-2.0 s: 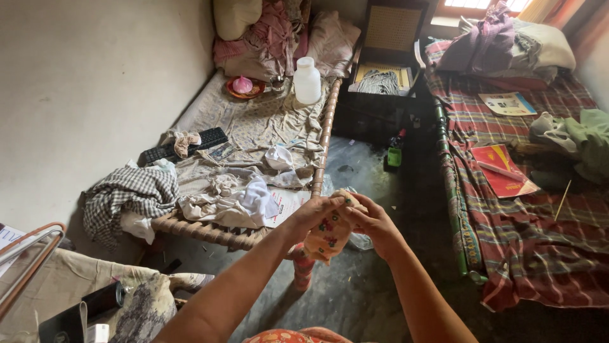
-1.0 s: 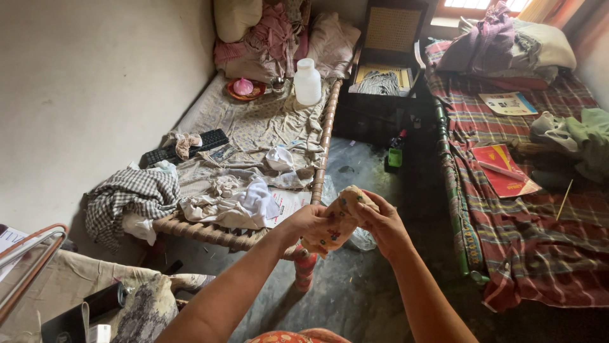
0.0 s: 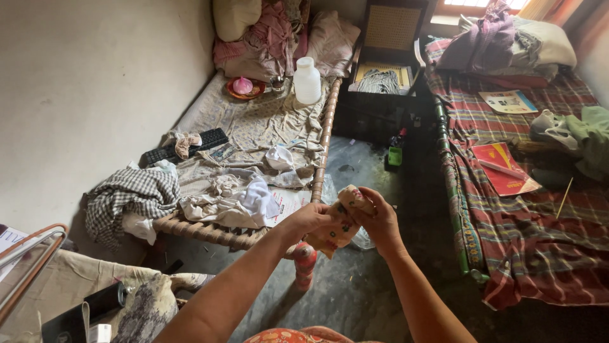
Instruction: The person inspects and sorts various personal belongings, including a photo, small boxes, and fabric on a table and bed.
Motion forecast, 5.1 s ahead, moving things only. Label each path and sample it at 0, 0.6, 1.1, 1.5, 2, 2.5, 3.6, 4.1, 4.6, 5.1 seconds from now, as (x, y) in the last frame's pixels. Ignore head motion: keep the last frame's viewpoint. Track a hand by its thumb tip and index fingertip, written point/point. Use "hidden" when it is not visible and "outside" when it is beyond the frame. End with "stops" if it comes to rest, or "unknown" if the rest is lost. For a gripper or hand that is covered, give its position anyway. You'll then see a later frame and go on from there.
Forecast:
beige floral-print cloth: (340, 223) (334, 224) (329, 219) (326, 215) (331, 206) (339, 199) (348, 196) (350, 201) (349, 205) (351, 211)
left hand: (340, 218)/(344, 221) (338, 197)/(347, 215) (334, 189)/(343, 209) (332, 188)/(338, 198) (333, 190)/(328, 182) (328, 182)/(328, 178) (354, 212)/(343, 182) (332, 210)/(342, 177) (331, 205)/(340, 181) (334, 198)/(328, 185)
right hand: (351, 210)/(356, 190) (347, 213)/(353, 185) (344, 219)/(342, 189) (336, 226)/(331, 198) (333, 226)/(343, 190) (331, 225)/(355, 182) (347, 208)/(358, 183) (346, 210)/(359, 185) (371, 203)/(361, 189) (358, 224)/(354, 195)

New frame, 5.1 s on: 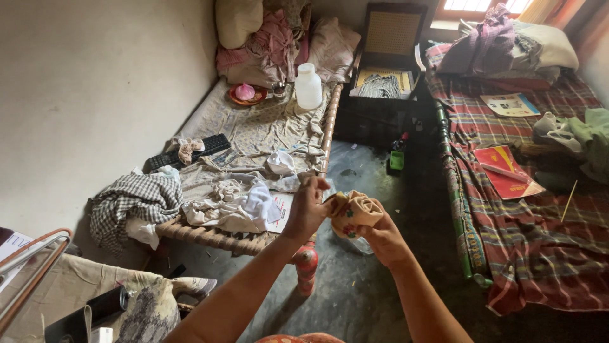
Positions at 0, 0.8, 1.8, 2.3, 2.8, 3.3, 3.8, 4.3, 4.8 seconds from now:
beige floral-print cloth: (353, 212) (359, 205) (339, 232) (336, 225) (335, 205) (337, 199) (341, 211) (371, 191) (339, 209)
left hand: (336, 200)/(330, 187) (335, 198)/(334, 196) (322, 237)/(342, 212) (323, 236)/(325, 204) (327, 214)/(311, 193) (327, 205)/(315, 189) (336, 220)/(321, 201) (324, 202)/(321, 206) (332, 206)/(324, 208)
right hand: (360, 226)/(356, 196) (354, 209)/(363, 203) (345, 253)/(341, 204) (344, 236)/(356, 218) (345, 214)/(361, 219) (349, 208)/(355, 189) (336, 221)/(340, 199) (382, 191)/(378, 180) (354, 216)/(353, 206)

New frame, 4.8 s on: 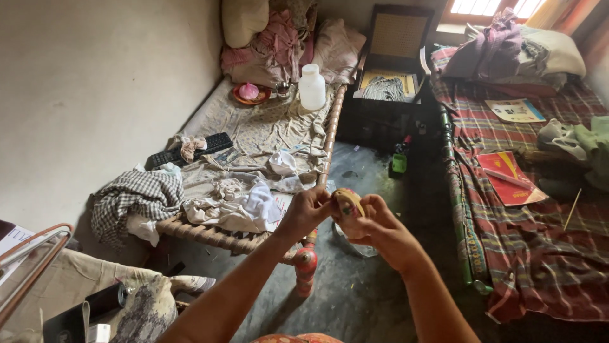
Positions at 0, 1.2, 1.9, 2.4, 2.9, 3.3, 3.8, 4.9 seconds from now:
beige floral-print cloth: (347, 208) (350, 202) (354, 204) (339, 204) (337, 214) (326, 217) (323, 211) (274, 230)
left hand: (340, 205)/(331, 207) (337, 205)/(331, 206) (333, 215)/(329, 224) (324, 199)/(321, 197) (320, 199)/(322, 203) (334, 203)/(322, 196) (325, 218)/(319, 204) (266, 236)/(262, 229)
right hand: (363, 215)/(361, 205) (351, 216)/(363, 198) (350, 215)/(365, 191) (346, 218)/(357, 200) (336, 224)/(344, 200) (324, 223)/(326, 211) (329, 220)/(332, 202) (284, 230)/(278, 227)

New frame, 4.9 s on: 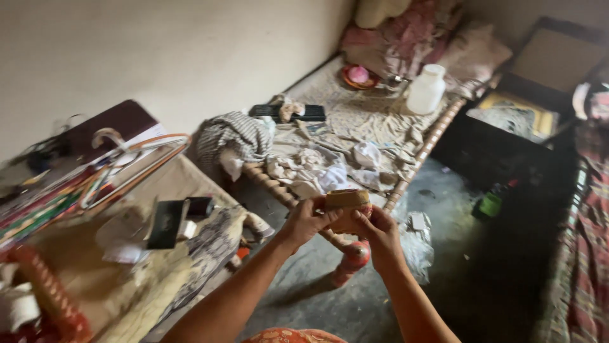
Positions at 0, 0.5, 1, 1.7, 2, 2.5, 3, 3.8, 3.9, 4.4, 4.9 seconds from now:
beige floral-print cloth: (347, 210) (244, 231) (106, 297) (64, 302) (61, 293) (39, 288) (39, 302) hidden hidden hidden outside
left hand: (339, 211)/(336, 204) (245, 231)/(251, 220) (126, 287)/(143, 271) (93, 299)/(96, 284) (81, 294)/(84, 283) outside outside outside outside (31, 287)/(44, 273) (105, 247)/(111, 235)
right hand: (358, 213)/(352, 209) (270, 225)/(265, 221) (149, 276)/(153, 269) (102, 281)/(108, 279) (107, 274)/(107, 268) (81, 266)/(89, 271) (70, 286)/(79, 290) (100, 271)/(103, 265) (116, 263)/(117, 258) (175, 239)/(178, 233) (222, 211)/(222, 206)

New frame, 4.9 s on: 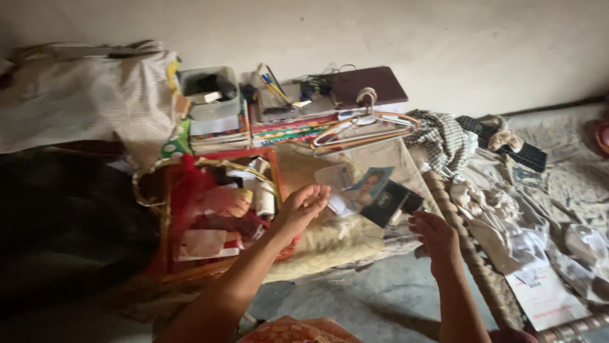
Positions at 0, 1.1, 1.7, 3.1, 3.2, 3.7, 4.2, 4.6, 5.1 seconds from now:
baby photo: (368, 187) (368, 187) (368, 187) (368, 187) (368, 187) (352, 178) (345, 181) (345, 179) (382, 163)
left hand: (325, 201)/(328, 191) (407, 197)/(410, 192) (361, 164)/(364, 163) (337, 172)/(335, 168) (336, 172)/(334, 168) (331, 186)/(332, 182) (333, 195)/(330, 190) (329, 191)/(329, 193) (347, 178)/(354, 177)
right hand: (420, 223)/(416, 215) (532, 289)/(526, 280) (463, 240)/(461, 232) (421, 193)/(413, 187) (421, 193)/(413, 187) (418, 193)/(411, 189) (420, 196)/(414, 190) (423, 196)/(416, 190) (430, 182)/(423, 181)

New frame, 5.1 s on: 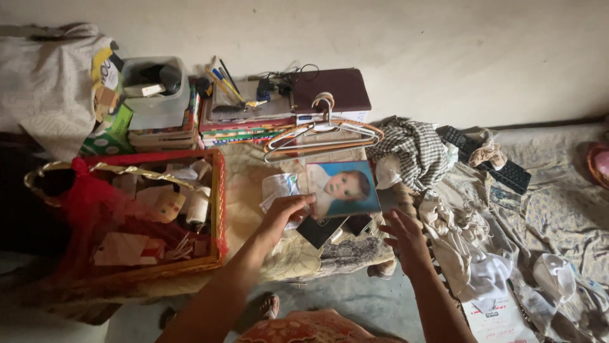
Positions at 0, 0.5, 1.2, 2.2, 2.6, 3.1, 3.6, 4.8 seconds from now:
baby photo: (343, 189) (361, 203) (364, 200) (362, 210) (352, 205) (340, 202) (332, 202) (351, 203)
left hand: (302, 202)/(312, 200) (316, 209)/(325, 206) (325, 205)/(321, 188) (316, 212)/(322, 210) (313, 207)/(312, 201) (305, 199)/(305, 194) (315, 197)/(314, 195) (320, 204)/(318, 197)
right hand: (393, 215)/(389, 209) (391, 219)/(384, 215) (392, 221)/(389, 210) (404, 211)/(404, 206) (377, 212)/(380, 206) (368, 213)/(369, 206) (363, 210)/(351, 205) (373, 214)/(366, 209)

